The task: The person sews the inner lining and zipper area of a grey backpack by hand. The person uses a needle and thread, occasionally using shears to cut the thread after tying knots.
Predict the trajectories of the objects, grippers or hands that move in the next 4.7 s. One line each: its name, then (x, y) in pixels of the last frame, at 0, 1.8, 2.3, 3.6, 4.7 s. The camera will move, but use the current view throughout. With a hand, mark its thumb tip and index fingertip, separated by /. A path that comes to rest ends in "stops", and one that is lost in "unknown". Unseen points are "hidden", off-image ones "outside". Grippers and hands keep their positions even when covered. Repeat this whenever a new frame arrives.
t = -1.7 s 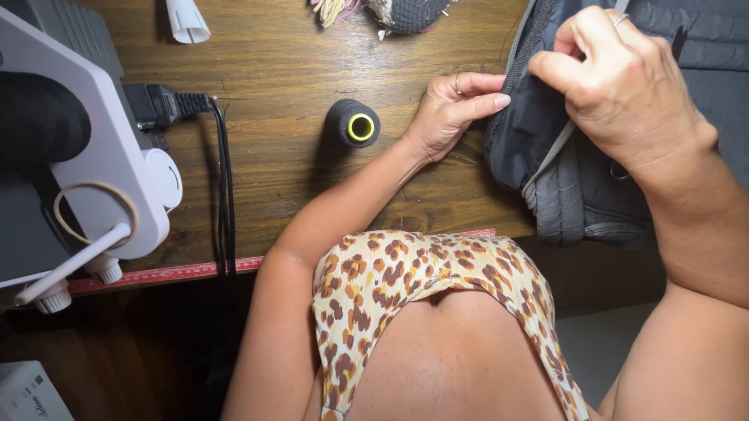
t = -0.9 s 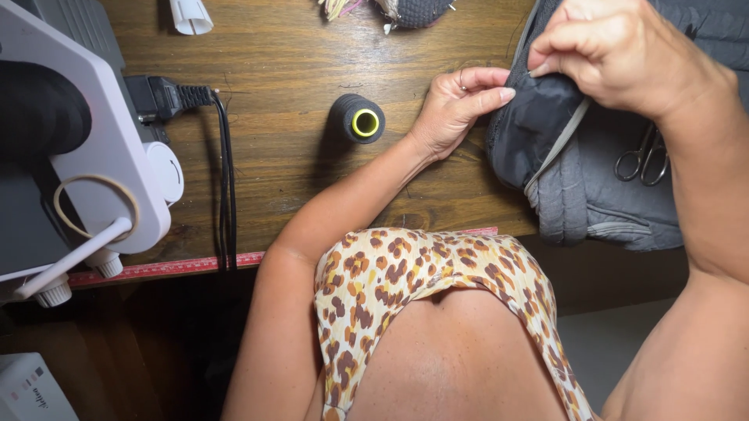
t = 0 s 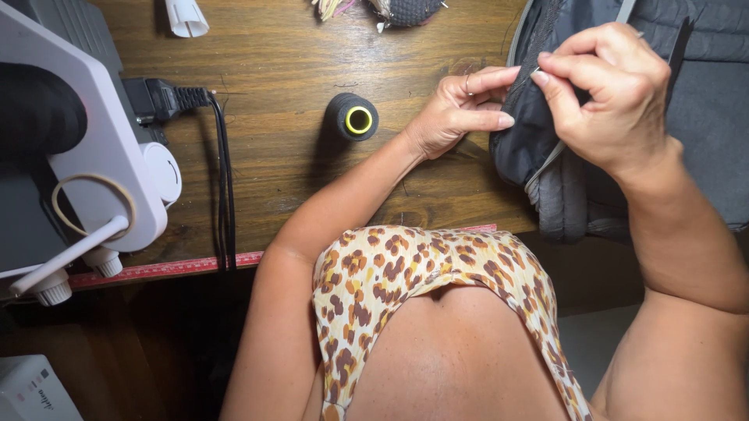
left hand: (508, 126)/(520, 74) (503, 120)/(511, 80) (506, 120)/(513, 84) (505, 116)/(511, 79) (503, 96)/(512, 77)
right hand: (538, 64)/(542, 60) (569, 37)/(575, 30) (527, 59)/(534, 68) (474, 165)/(463, 169) (589, 60)/(557, 74)

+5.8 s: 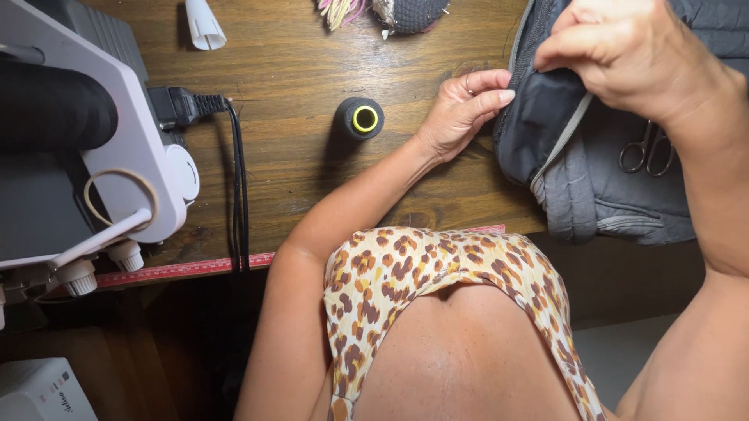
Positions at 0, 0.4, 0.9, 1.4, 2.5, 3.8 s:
left hand: (509, 98)/(511, 80) (508, 95)/(510, 78) (509, 109)/(515, 76) (511, 120)/(520, 77) (507, 122)/(516, 82) (513, 107)/(513, 81)
right hand: (562, 50)/(542, 61) (535, 64)/(533, 64) (542, 47)/(557, 51) (540, 74)/(525, 77) (464, 165)/(454, 168) (608, 33)/(579, 26)

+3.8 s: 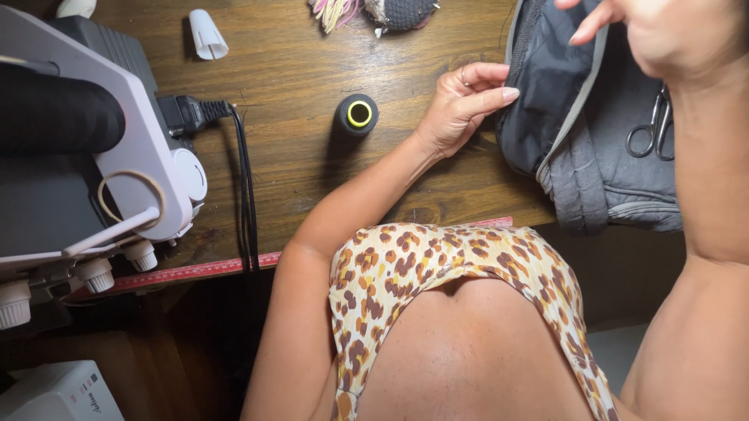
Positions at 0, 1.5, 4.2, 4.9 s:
sewing needle with black thread: hidden (522, 65) (524, 47) (517, 54)
right hand: (602, 19)/(572, 14) (534, 56)/(531, 59) unknown

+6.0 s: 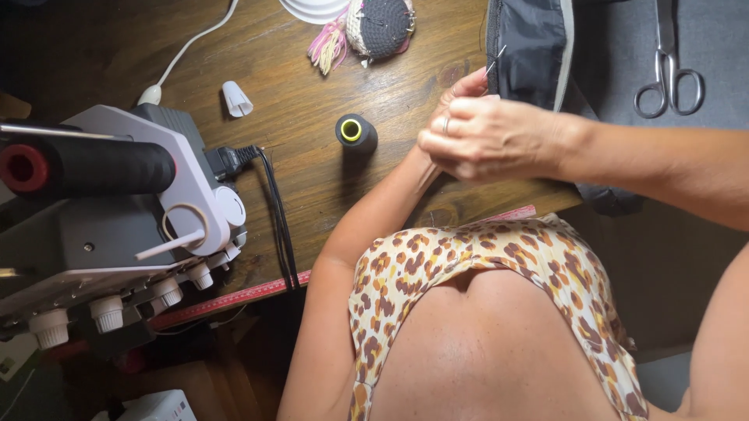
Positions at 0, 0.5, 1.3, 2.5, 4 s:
left hand: (493, 108)/(486, 94) (497, 104)/(488, 71) (496, 107)/(491, 88) (493, 101)/(492, 69) (491, 87)/(488, 72)
right hand: (443, 148)/(448, 140) (495, 50)/(498, 56) (484, 65)/(496, 84) (511, 85)/(483, 91) (543, 30)/(513, 52)

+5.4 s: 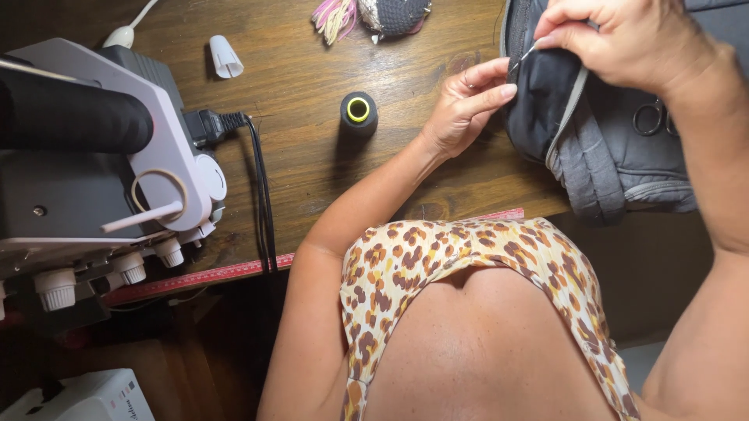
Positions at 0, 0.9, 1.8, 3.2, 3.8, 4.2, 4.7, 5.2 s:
grey backpack: (626, 108) (636, 98) (636, 107) (630, 108) (635, 104) (644, 95) (641, 105) (632, 104)
sewing needle with black thread: (522, 58) hidden (542, 67) (529, 60) (532, 64) (535, 67) stops
left hand: (511, 95)/(516, 62) (505, 94)/(517, 80) (510, 94)/(513, 69) (514, 98)/(514, 67) (513, 109)/(522, 63) (506, 99)/(519, 60) (515, 93)/(521, 70) (517, 96)/(514, 75)
right hand: (543, 37)/(541, 42) (466, 117)/(472, 118) (613, 54)/(559, 55) (539, 46)/(540, 44) (536, 57)/(533, 79) (492, 92)/(494, 99) (559, 61)/(540, 71) (596, 46)/(572, 70)

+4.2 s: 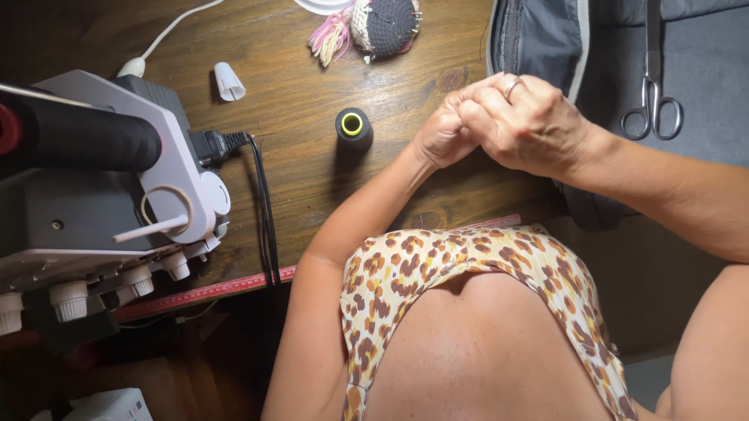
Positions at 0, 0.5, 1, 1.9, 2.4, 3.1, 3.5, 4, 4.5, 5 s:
grey backpack: (620, 103) (617, 112) (608, 112) (607, 115) (606, 115) (605, 115) (603, 116) (606, 113) (615, 113) (620, 101)
left hand: (491, 112)/(501, 75) (499, 105)/(503, 84) (501, 108)/(496, 89) (499, 107)/(497, 86) (499, 106)/(496, 86) (499, 103)/(504, 82) (497, 101)/(502, 77) (499, 112)/(499, 77) (491, 113)/(504, 73) (487, 73)/(469, 99)
right hand: (471, 106)/(474, 112) (531, 74)/(514, 85) (567, 59)/(547, 83) (553, 63)/(531, 76) (548, 62)/(542, 80) (529, 59)/(515, 68) (516, 72)/(509, 75) (525, 56)/(533, 59) (515, 80)/(516, 90) (472, 111)/(474, 110)

